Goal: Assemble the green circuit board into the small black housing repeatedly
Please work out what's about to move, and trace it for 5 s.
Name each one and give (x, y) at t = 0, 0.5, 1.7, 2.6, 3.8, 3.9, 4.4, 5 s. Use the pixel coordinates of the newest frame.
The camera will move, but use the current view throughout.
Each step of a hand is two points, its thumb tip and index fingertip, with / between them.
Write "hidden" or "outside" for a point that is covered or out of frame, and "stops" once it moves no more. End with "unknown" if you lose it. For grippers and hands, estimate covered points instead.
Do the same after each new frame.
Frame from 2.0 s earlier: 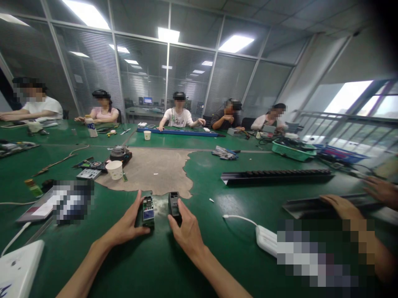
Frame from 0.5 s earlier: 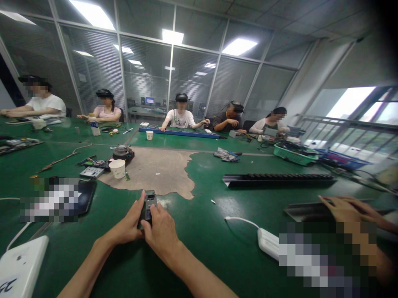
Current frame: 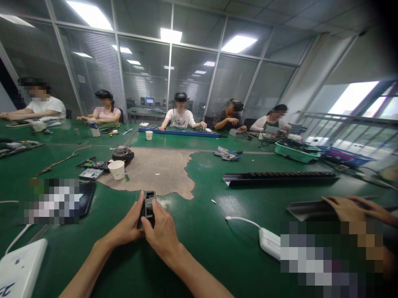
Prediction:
small black plastic housing: (150, 207) (176, 206) (151, 203) (149, 207) (173, 205) (168, 201) (149, 204) (148, 208)
right hand: (146, 219)/(153, 198) (175, 217)/(179, 199) (147, 215)/(154, 195) (145, 221)/(152, 199) (171, 216)/(176, 198) (166, 212)/(171, 194) (143, 216)/(151, 197) (145, 224)/(152, 202)

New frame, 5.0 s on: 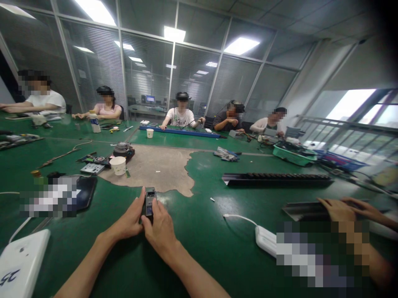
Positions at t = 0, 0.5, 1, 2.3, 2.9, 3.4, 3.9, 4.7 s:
small black plastic housing: (150, 203) (169, 193) (175, 205) (155, 201) (155, 209) (158, 207) (161, 200) (177, 204)
green circuit board with small display: hidden (151, 206) (156, 207) hidden (155, 211) (157, 209) stops
left hand: (146, 219)/(144, 189) (151, 224)/(144, 188) (155, 221)/(148, 188) (149, 211)/(148, 193) (147, 206)/(147, 192) (152, 209)/(154, 195) (154, 204)/(153, 195) (154, 203)/(154, 195)
right hand: (146, 218)/(154, 197) (167, 205)/(173, 187) (174, 215)/(179, 198) (152, 211)/(156, 195) (151, 222)/(158, 201) (155, 219)/(161, 199) (156, 211)/(166, 192) (176, 215)/(181, 197)

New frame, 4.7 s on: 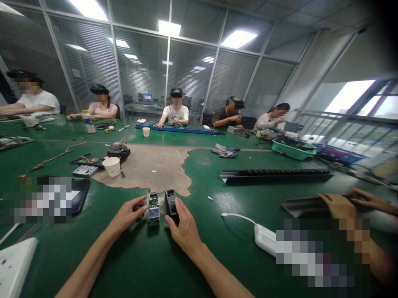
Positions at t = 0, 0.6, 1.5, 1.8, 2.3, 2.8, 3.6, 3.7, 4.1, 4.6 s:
small black plastic housing: (172, 205) (159, 200) (151, 210) (152, 209) (159, 199) (173, 209) (174, 206) (171, 205) (154, 206) (150, 214)
green circuit board with small display: (154, 209) (151, 213) (152, 213) (152, 211) (151, 212) (153, 212) (153, 212) (153, 212) (149, 219) (152, 214)
right hand: (171, 218)/(175, 198) (158, 211)/(163, 192) (145, 224)/(157, 200) (146, 222)/(158, 199) (156, 209)/(168, 189) (170, 223)/(180, 200) (173, 216)/(182, 197) (170, 215)/(178, 196) (151, 215)/(160, 196) (145, 227)/(155, 201)

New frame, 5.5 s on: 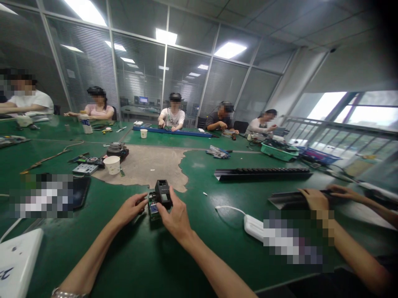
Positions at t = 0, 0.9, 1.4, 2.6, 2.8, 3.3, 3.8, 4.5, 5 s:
small black plastic housing: (163, 194) (176, 202) (160, 198) (153, 205) (154, 205) (175, 197) (178, 203) (158, 199) (154, 202)
right hand: (160, 205)/(170, 186) (175, 212)/(183, 194) (159, 207)/(165, 191) (151, 217)/(160, 194) (151, 216)/(160, 194) (172, 205)/(180, 187) (174, 212)/(184, 193) (157, 206)/(162, 190) (152, 213)/(161, 191)

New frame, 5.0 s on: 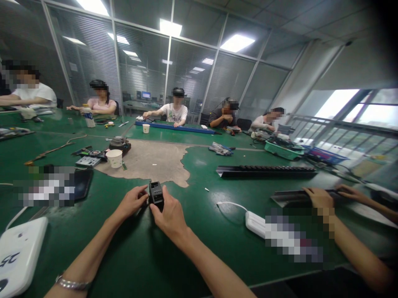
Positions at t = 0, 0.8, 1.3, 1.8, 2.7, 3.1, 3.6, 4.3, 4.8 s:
small black plastic housing: (157, 195) (157, 199) (171, 187) (182, 199) (159, 192) (156, 196) (156, 198) (159, 190) (183, 195)
left hand: (148, 194)/(150, 186) (151, 196)/(154, 187) (152, 196)/(154, 189) (152, 195)/(155, 189) (153, 196)/(155, 189) (150, 195)/(151, 187) (151, 194)/(152, 188) (153, 195)/(156, 191) (154, 197)/(157, 191)
right hand: (154, 205)/(164, 184) (153, 209)/(165, 191) (170, 196)/(178, 181) (180, 208)/(189, 193) (156, 201)/(163, 192) (154, 206)/(166, 189) (150, 210)/(165, 191) (157, 198)/(163, 192) (183, 202)/(188, 193)

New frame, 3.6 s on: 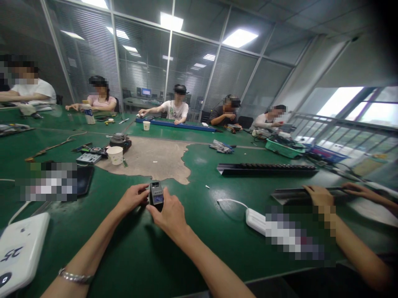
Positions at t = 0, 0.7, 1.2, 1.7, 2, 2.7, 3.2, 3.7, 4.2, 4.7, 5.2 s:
small black plastic housing: (157, 195) (160, 187) (184, 192) (180, 193) (163, 188) (155, 195) (157, 195) (171, 185) (180, 193) (178, 190) (159, 189)
right hand: (150, 206)/(166, 188) (157, 195)/(164, 190) (183, 199)/(188, 190) (180, 200)/(185, 188) (163, 194)/(169, 187) (155, 205)/(163, 192) (155, 204)/(162, 199) (171, 193)/(175, 189) (180, 203)/(188, 192) (181, 198)/(184, 194) (158, 197)/(165, 192)

